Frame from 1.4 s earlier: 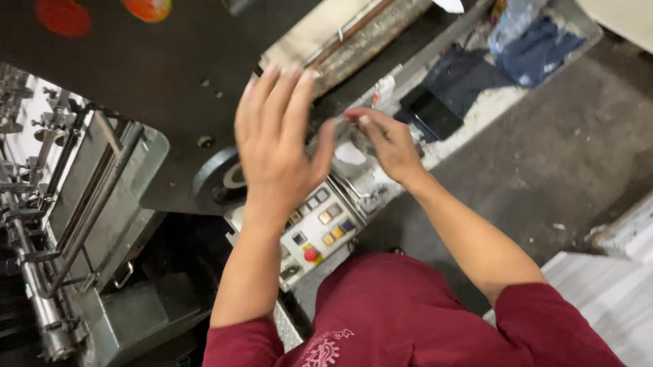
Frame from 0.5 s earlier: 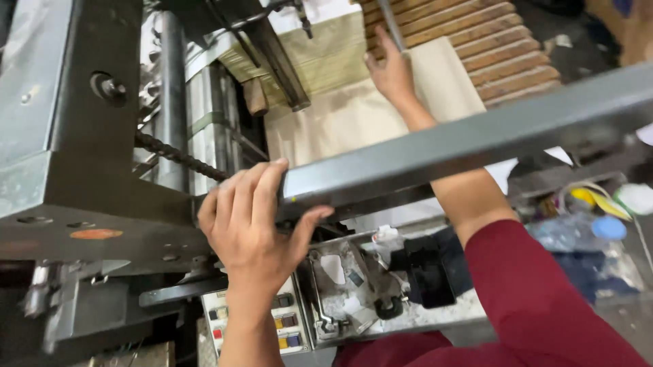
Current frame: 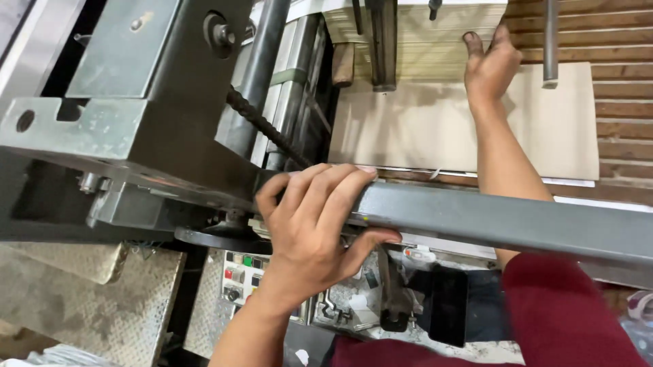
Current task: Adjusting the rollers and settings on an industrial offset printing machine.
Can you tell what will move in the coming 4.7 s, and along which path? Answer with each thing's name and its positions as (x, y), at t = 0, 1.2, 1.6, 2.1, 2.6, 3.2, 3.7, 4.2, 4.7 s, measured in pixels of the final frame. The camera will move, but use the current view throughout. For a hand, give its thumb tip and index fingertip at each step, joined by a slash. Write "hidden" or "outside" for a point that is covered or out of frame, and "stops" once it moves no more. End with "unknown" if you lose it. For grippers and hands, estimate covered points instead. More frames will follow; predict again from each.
brown wooden wedge: (343, 64) (341, 51) (349, 58) (353, 62) (358, 69) (352, 70) (352, 69) (355, 72) (356, 77)
left hand: (399, 230)/(360, 166) (336, 61)/(334, 58) (321, 86)/(332, 70) (320, 72)/(329, 64) (322, 61)/(327, 47) (319, 58)/(329, 43) (321, 59)/(332, 46) (324, 52)/(337, 45) (325, 58)/(334, 44)
right hand: (468, 36)/(476, 32) (364, 47)/(387, 30) (356, 62)/(360, 42) (339, 66)/(345, 43) (355, 80)/(364, 52) (345, 80)/(358, 56) (345, 78)/(360, 59) (350, 83)/(362, 58) (352, 84)/(367, 62)

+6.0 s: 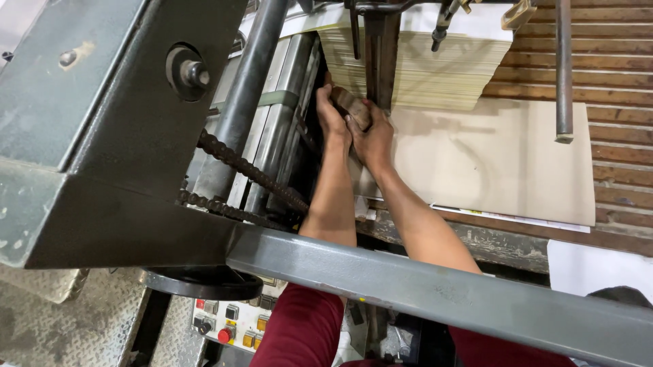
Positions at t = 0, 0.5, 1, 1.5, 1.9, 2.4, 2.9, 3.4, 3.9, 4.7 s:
brown wooden wedge: (350, 105) (355, 110) (351, 112) (351, 106) (352, 109) (355, 111) (356, 108) (352, 109) (347, 107) (335, 102)
left hand: (324, 87)/(339, 79) (319, 89)/(335, 83) (319, 79)/(329, 85) (319, 79)/(328, 82) (326, 83)/(333, 82) (328, 85)/(329, 88) (329, 82)/(331, 87) (332, 85)/(335, 85) (328, 83)/(337, 85) (322, 92)/(335, 91)
right hand: (348, 117)/(364, 99) (353, 121)/(369, 105) (350, 126)/(368, 106) (351, 123)/(370, 101) (352, 126)/(369, 103) (355, 125)/(374, 106) (357, 124)/(375, 108) (349, 127)/(368, 106) (346, 121)/(361, 99) (339, 121)/(346, 95)

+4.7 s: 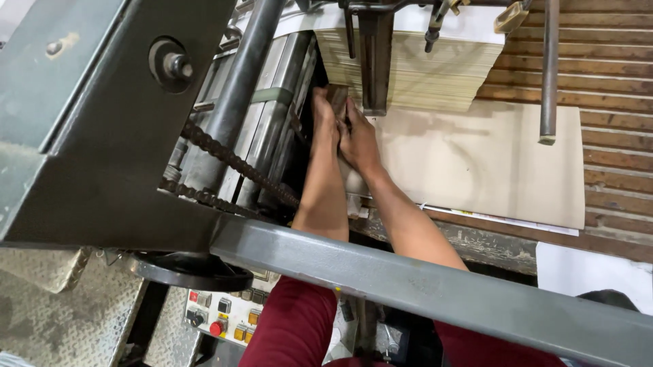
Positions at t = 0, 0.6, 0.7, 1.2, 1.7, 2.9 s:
brown wooden wedge: (337, 101) (328, 97) (328, 102) (314, 88) (321, 89) (303, 137)
left hand: (323, 90)/(337, 90) (318, 107)/(333, 108) (331, 118)/(337, 112) (356, 206)/(359, 189) (331, 247)/(322, 219) outside
right hand: (341, 122)/(349, 95) (333, 121)/(341, 90) (335, 119)/(342, 92) (333, 106)/(336, 97) (317, 82)/(316, 86) (338, 163)/(349, 151)

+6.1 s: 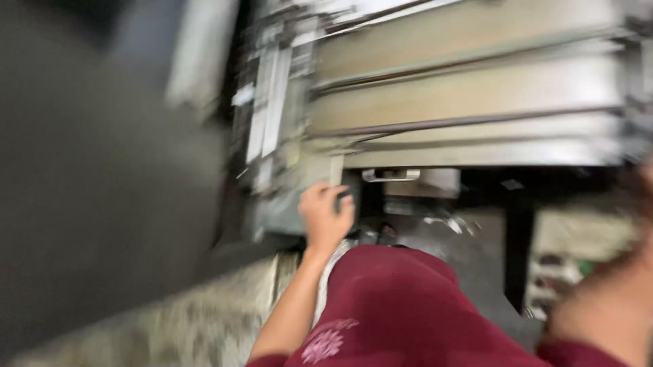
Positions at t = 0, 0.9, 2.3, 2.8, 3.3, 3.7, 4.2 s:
left hand: (347, 201)/(341, 191) (380, 235)/(388, 229) unknown

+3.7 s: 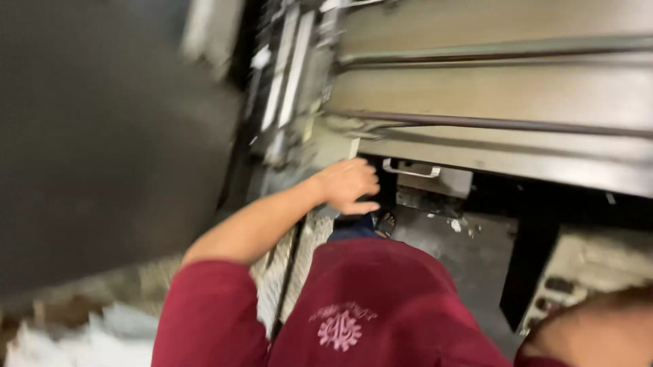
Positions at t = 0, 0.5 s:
left hand: (374, 210)/(361, 195) (320, 200)/(306, 192)
right hand: (316, 111)/(335, 122) (350, 126)/(363, 125)

